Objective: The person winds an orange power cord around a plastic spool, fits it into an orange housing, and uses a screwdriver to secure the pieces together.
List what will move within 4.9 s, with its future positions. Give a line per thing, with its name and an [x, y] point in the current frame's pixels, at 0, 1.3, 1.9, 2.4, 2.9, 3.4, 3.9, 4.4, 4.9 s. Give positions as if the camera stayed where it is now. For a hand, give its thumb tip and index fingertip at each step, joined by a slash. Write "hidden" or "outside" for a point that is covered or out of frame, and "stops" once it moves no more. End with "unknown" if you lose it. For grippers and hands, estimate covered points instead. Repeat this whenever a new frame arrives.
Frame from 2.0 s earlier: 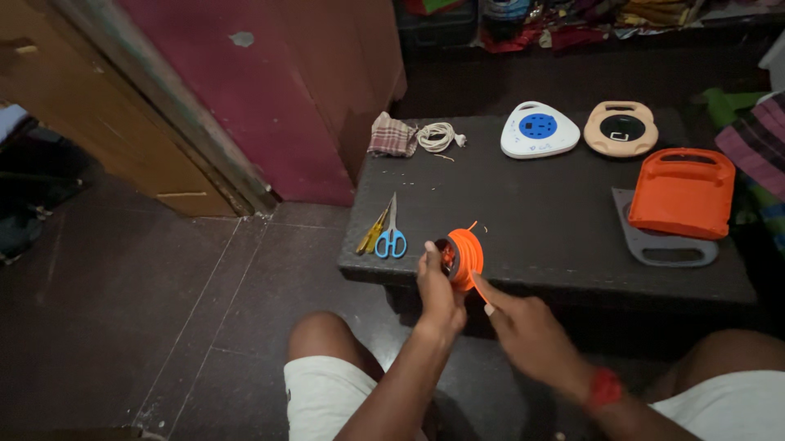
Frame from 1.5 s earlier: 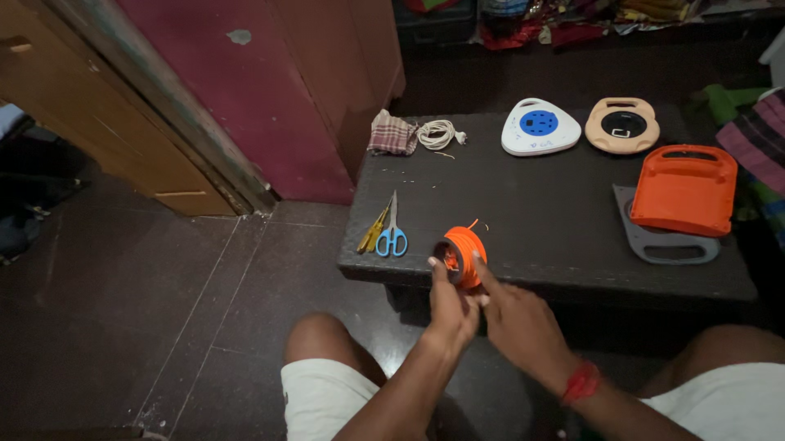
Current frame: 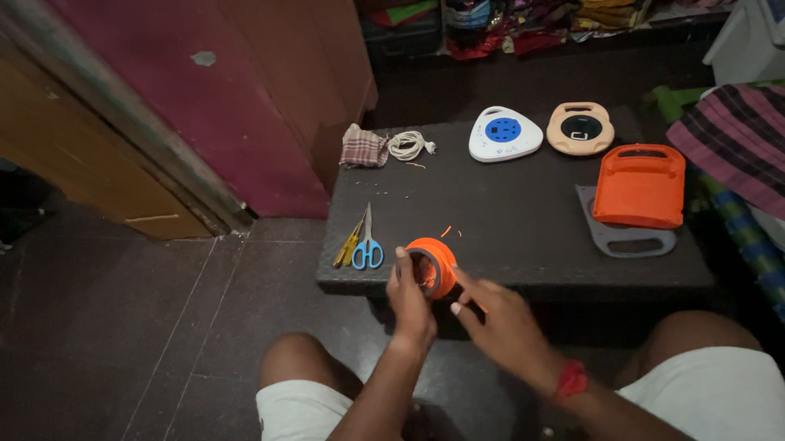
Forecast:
spool with orange power cord: [430, 268] [575, 215] outside [770, 181] [563, 210] [456, 264] [418, 296] [425, 276] [442, 261]
orange plastic housing: [639, 186] [639, 186] [640, 185] [645, 189] [500, 261] [459, 303] [451, 296] [439, 282] [446, 264]
left hand: [395, 252]/[421, 250] [478, 232]/[485, 220] [618, 213]/[634, 229] [606, 213]/[606, 222] [447, 254]/[459, 257] [416, 286]/[442, 284] [405, 283]/[431, 282] [423, 282]/[422, 272] [418, 272]/[427, 260]
right hand: [456, 307]/[456, 264] [577, 219]/[569, 198] [762, 236]/[751, 235] [736, 224]/[731, 227] [564, 216]/[552, 190] [487, 283]/[463, 252] [467, 314]/[457, 286] [460, 317]/[457, 290] [466, 313]/[462, 296]

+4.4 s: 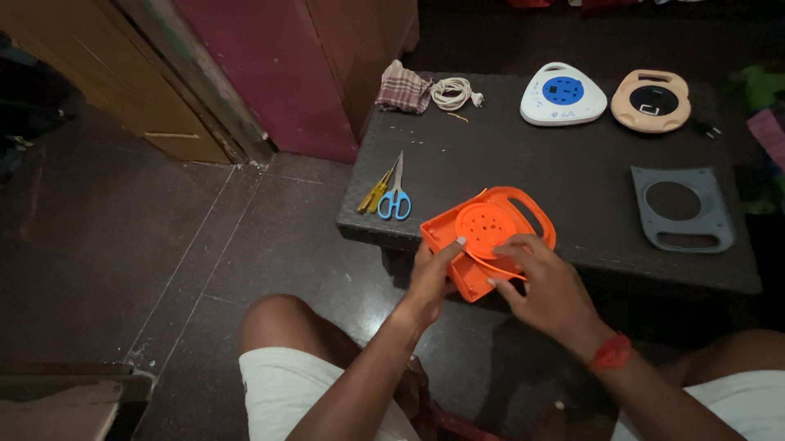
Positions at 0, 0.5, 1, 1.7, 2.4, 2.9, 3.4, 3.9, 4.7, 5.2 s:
spool with orange power cord: [487, 229] [504, 217] [518, 228] [565, 227] [577, 220] stops
orange plastic housing: [486, 241] [497, 223] [512, 230] [562, 227] [572, 220] stops
small orange wire scrap: [481, 191] [481, 191] [481, 191] [481, 191] [478, 188] [467, 184] [455, 180] [457, 159] [455, 133] [455, 133]
left hand: [459, 240]/[457, 229] [454, 229]/[464, 218] [467, 231]/[479, 223] [484, 241]/[477, 225] [504, 227]/[493, 195] [459, 200]/[445, 187] [453, 182]/[450, 188] [453, 163]/[447, 164] [506, 287]/[510, 237] [502, 315]/[527, 271]
right hand: [496, 282]/[497, 253] [504, 279]/[503, 261] [568, 226]/[609, 203] [596, 242]/[583, 243] [588, 238]/[609, 235] [554, 217]/[555, 207] [503, 192]/[496, 188] [522, 210]/[515, 213] [614, 213]/[634, 201] [628, 255]/[644, 232]

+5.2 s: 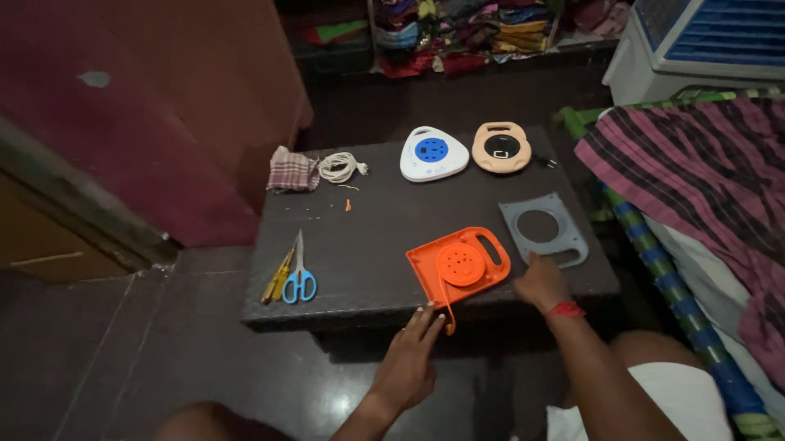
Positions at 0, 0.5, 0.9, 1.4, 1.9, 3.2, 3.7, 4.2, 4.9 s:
orange plastic housing: [457, 265] [457, 265] [457, 265] [457, 265] [457, 265] [470, 267] [481, 271] [479, 267] [475, 267]
gray cover with round hole: [543, 230] [545, 225] [535, 234] [535, 234] [535, 234] [521, 259] [476, 274] stops
low black table: [423, 220] [423, 220] [423, 220] [427, 224] [436, 200] [446, 200] stops
left hand: [425, 365]/[438, 317] [392, 314]/[411, 340] [367, 308]/[369, 316] [352, 313]/[376, 323] [363, 307]/[399, 327] [450, 274]/[455, 273] [437, 271]/[436, 270] [447, 277]/[435, 263] [458, 284]/[436, 261]
right hand: [525, 277]/[533, 254] [513, 288]/[529, 253] [511, 307]/[521, 261] [514, 316]/[518, 273] [532, 281]/[535, 263] [550, 192]/[540, 197] [504, 235]/[502, 219] [519, 234]/[513, 229] [479, 261]/[477, 237]

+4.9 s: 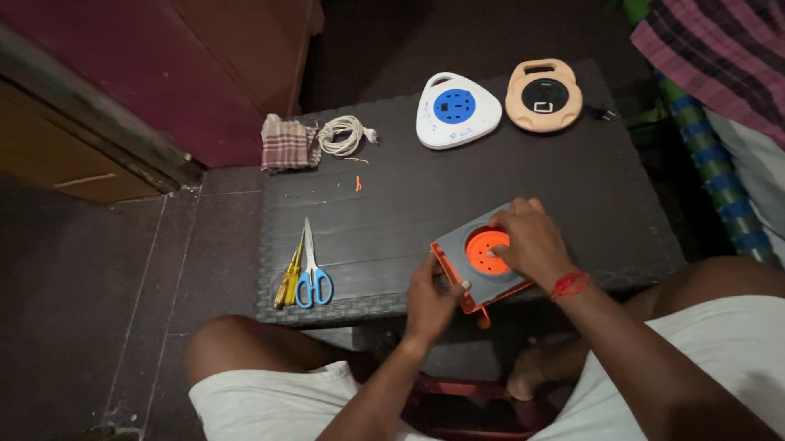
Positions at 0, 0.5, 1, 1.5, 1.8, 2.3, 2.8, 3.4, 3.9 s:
left hand: [468, 282]/[444, 251] [467, 285]/[434, 250] [464, 286]/[434, 251] [463, 286]/[434, 251] [461, 289]/[436, 252] [463, 283]/[434, 246] [474, 294]/[468, 270] [450, 277]/[434, 257] [444, 274]/[431, 251]
right hand: [493, 254]/[493, 225] [497, 236]/[504, 219] [523, 232]/[539, 231] [530, 232]/[542, 228] [524, 233]/[542, 236] [535, 237]/[537, 234] [537, 244]/[539, 240] [532, 238]/[530, 229] [525, 238]/[525, 240]

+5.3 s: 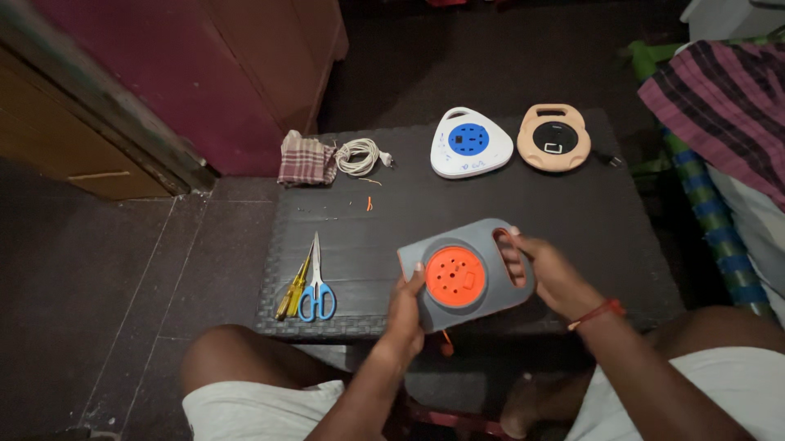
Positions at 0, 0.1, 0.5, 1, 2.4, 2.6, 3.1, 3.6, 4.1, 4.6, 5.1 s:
orange plastic housing: [465, 277] [463, 276] [469, 277] [479, 258] [475, 272] stops
gray cover with round hole: [465, 274] [463, 274] [469, 274] [495, 289] hidden hidden hidden hidden hidden hidden hidden
yellow screwdriver: [299, 287] [299, 287] [299, 287] [299, 287] [299, 287] [299, 287] [299, 287] [299, 287] [293, 268] [311, 290] [370, 267]
left hand: [419, 265]/[432, 260] [418, 266]/[432, 260] [427, 267]/[434, 265] [445, 280]/[457, 258] [440, 287]/[434, 264] [426, 279]/[428, 257] [288, 265]/[302, 245] [311, 275]/[308, 272] [312, 269]/[307, 266] [341, 271]/[346, 273] [343, 254]/[346, 252]
right hand: [511, 234]/[496, 246] [515, 232]/[495, 244] [516, 234]/[501, 250] [547, 218]/[514, 245] [511, 273]/[533, 267] [499, 263]/[513, 248] [409, 321]/[388, 307] [333, 325]/[319, 304] [349, 331]/[336, 295] [348, 307]/[336, 269] [383, 257]/[381, 251]

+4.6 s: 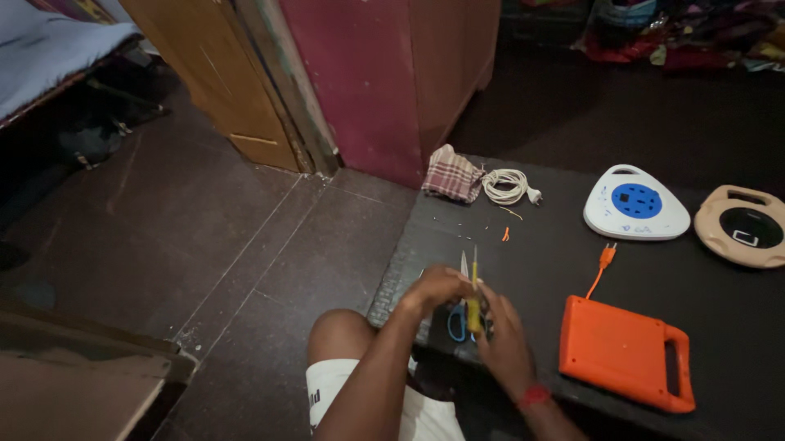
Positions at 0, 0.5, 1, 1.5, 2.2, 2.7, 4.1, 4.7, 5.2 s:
yellow screwdriver: [473, 298] [589, 305] [517, 298] [474, 239] [416, 208] [419, 208] [410, 209] [441, 217] [447, 223]
left hand: [471, 287]/[472, 290] [479, 271]/[481, 270] [459, 254]/[455, 255] [458, 261]/[458, 259] [424, 229]/[426, 240] [433, 222]/[430, 238] [419, 228]/[423, 236] [437, 234]/[439, 247] [438, 237]/[439, 249]
right hand: [475, 326]/[478, 284] [548, 293]/[543, 285] [539, 257]/[519, 292] [498, 230]/[478, 238] [471, 238]/[472, 235] [492, 243]/[485, 244] [440, 217]/[441, 215] [468, 244]/[469, 246] [485, 258]/[493, 262]

